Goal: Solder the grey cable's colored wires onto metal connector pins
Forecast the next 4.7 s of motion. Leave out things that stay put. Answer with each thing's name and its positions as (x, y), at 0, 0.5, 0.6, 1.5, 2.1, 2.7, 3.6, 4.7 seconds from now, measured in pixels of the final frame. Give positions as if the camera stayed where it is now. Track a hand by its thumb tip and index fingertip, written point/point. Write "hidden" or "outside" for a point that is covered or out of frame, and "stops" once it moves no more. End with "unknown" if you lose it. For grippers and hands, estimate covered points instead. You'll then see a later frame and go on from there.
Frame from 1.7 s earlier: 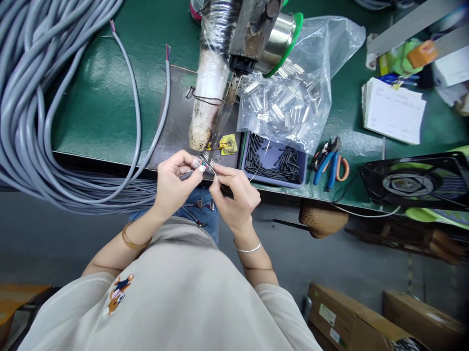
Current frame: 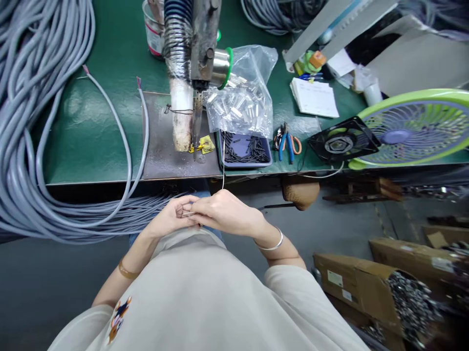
grey cable with metal connector: (186, 211) (190, 191) (191, 192) (203, 196) (193, 197) (195, 189) (200, 186) (190, 172)
left hand: (203, 222)/(202, 210) (185, 198)/(182, 195) (189, 196)/(185, 194) (203, 200)/(202, 200) (198, 205)/(195, 193) (194, 200)/(190, 187) (197, 195)/(195, 189) (193, 175)/(189, 179)
right hand: (192, 217)/(193, 217) (241, 147)/(240, 144) (239, 142)/(238, 140) (203, 185)/(207, 191) (194, 198)/(198, 199) (200, 187)/(202, 191) (208, 185)/(204, 180) (205, 177)/(207, 182)

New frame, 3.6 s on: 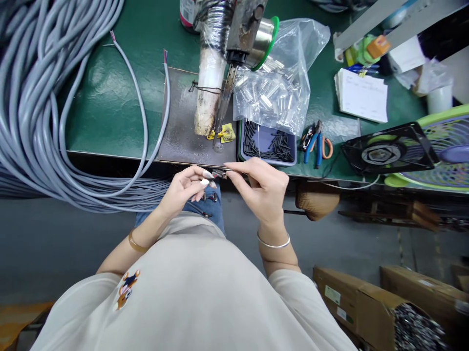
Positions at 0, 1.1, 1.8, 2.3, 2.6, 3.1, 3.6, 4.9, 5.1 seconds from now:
grey cable with metal connector: (214, 175) (206, 158) (209, 150) (209, 151) (209, 148) stops
left hand: (210, 183)/(207, 177) (208, 162)/(203, 166) (207, 158)/(204, 160) (207, 159)/(204, 157) (208, 154)/(205, 153) (211, 152)/(203, 153) (213, 149)/(202, 152) (208, 155)/(206, 155) (208, 155)/(207, 155)
right hand: (224, 174)/(220, 168) (220, 166)/(222, 172) (224, 160)/(226, 164) (222, 163)/(225, 170) (223, 160)/(224, 166) (224, 160)/(226, 166) (222, 158)/(224, 164) stops

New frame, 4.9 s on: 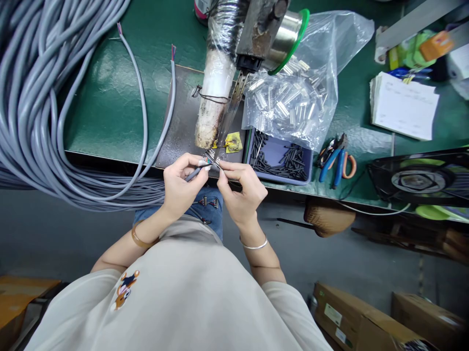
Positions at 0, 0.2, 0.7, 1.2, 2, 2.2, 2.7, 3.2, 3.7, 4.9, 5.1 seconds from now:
grey cable with metal connector: (210, 161) (210, 160) (210, 161) (211, 162) (210, 166) (211, 170) (208, 171) (209, 161) stops
left hand: (208, 168)/(206, 168) (207, 168)/(206, 169) (209, 168)/(207, 169) (211, 170)/(206, 169) (213, 175)/(204, 170) (213, 184)/(208, 169) (210, 180)/(203, 180) (206, 168)/(206, 172) (210, 163)/(205, 166) stops
right hand: (222, 172)/(221, 179) (222, 171)/(220, 176) (221, 172)/(222, 179) (221, 172)/(223, 180) (221, 177)/(220, 185) (223, 178)/(223, 185) (219, 181)/(219, 187) (220, 171)/(221, 177) (219, 167)/(219, 171) (215, 166)/(217, 170) (214, 168)/(216, 175)

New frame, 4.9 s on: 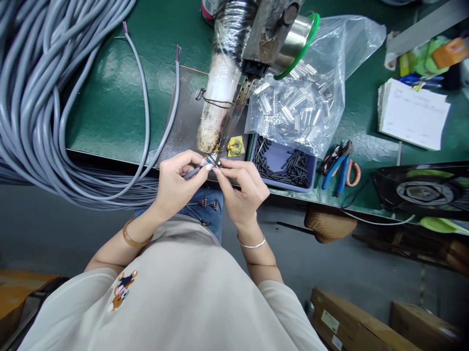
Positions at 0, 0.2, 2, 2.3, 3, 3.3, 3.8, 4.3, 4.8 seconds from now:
grey cable with metal connector: (210, 163) (208, 163) (194, 200) (191, 196) (196, 191) (205, 191) (208, 201) (209, 194) (211, 202)
thin solder wire: hidden hidden hidden (257, 180) (240, 178) (243, 174) (225, 184) (248, 176) (253, 174)
left hand: (210, 168)/(205, 172) (209, 169)/(204, 173) (192, 198)/(191, 200) (188, 196)/(187, 196) (192, 198)/(192, 193) (195, 200)/(191, 205) (201, 210)/(198, 214) (201, 211)/(198, 210) (201, 215)/(198, 215)

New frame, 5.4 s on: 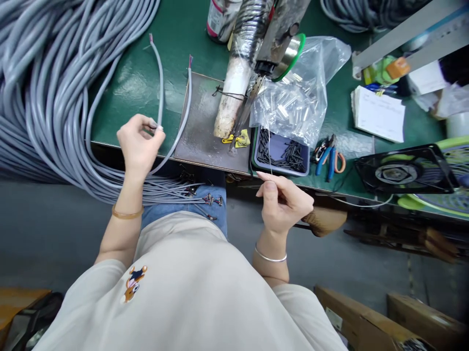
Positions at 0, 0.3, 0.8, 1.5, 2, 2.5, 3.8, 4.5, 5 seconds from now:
grey cable with stripped colored wires: (160, 66) (275, 81) (262, 189) (223, 177) (218, 178) (217, 176) (220, 175) (219, 178) (218, 179)
thin solder wire: (270, 158) (272, 168) (299, 157) (226, 164) (234, 162) (241, 160) (247, 159) (242, 162) (243, 165)
left hand: (164, 129)/(155, 130) (182, 188)/(183, 177) (171, 221)/(174, 217) (234, 183)/(226, 182) (219, 182)/(221, 181) (221, 180)/(221, 175) (231, 180)/(222, 179) (229, 181)/(220, 179) (225, 183)/(221, 180)
right hand: (266, 180)/(256, 173) (287, 172)/(270, 159) (315, 167)/(283, 169) (237, 174)/(232, 174) (231, 175)/(226, 177) (228, 172)/(227, 176) (233, 173)/(231, 176) (229, 173)/(227, 178) (229, 176)/(229, 180)

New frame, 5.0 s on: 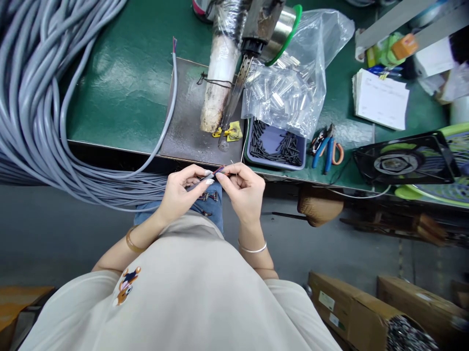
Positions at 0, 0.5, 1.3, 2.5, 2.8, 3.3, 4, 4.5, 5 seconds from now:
grey cable with stripped colored wires: (207, 177) (206, 177) (210, 178) (208, 180) (207, 181) (204, 180) (206, 177) (203, 177) (216, 215)
thin solder wire: (232, 162) (232, 161) (240, 155) (242, 156) (240, 155) (242, 158) (248, 159) (245, 164) (281, 141)
left hand: (214, 182)/(210, 178) (213, 182)/(212, 180) (215, 181)/(212, 182) (217, 185)/(218, 182) (216, 183)/(213, 184) (211, 181)/(204, 185) (214, 179)/(206, 181) (209, 178)/(202, 182) (226, 216)/(223, 222)
right hand: (218, 173)/(219, 177) (217, 174)/(219, 178) (220, 172)/(219, 176) (219, 179)/(217, 183) (216, 176)/(216, 183) (229, 175)/(220, 170) (218, 180)/(214, 178) (218, 183)/(218, 190) (266, 171)/(271, 175)

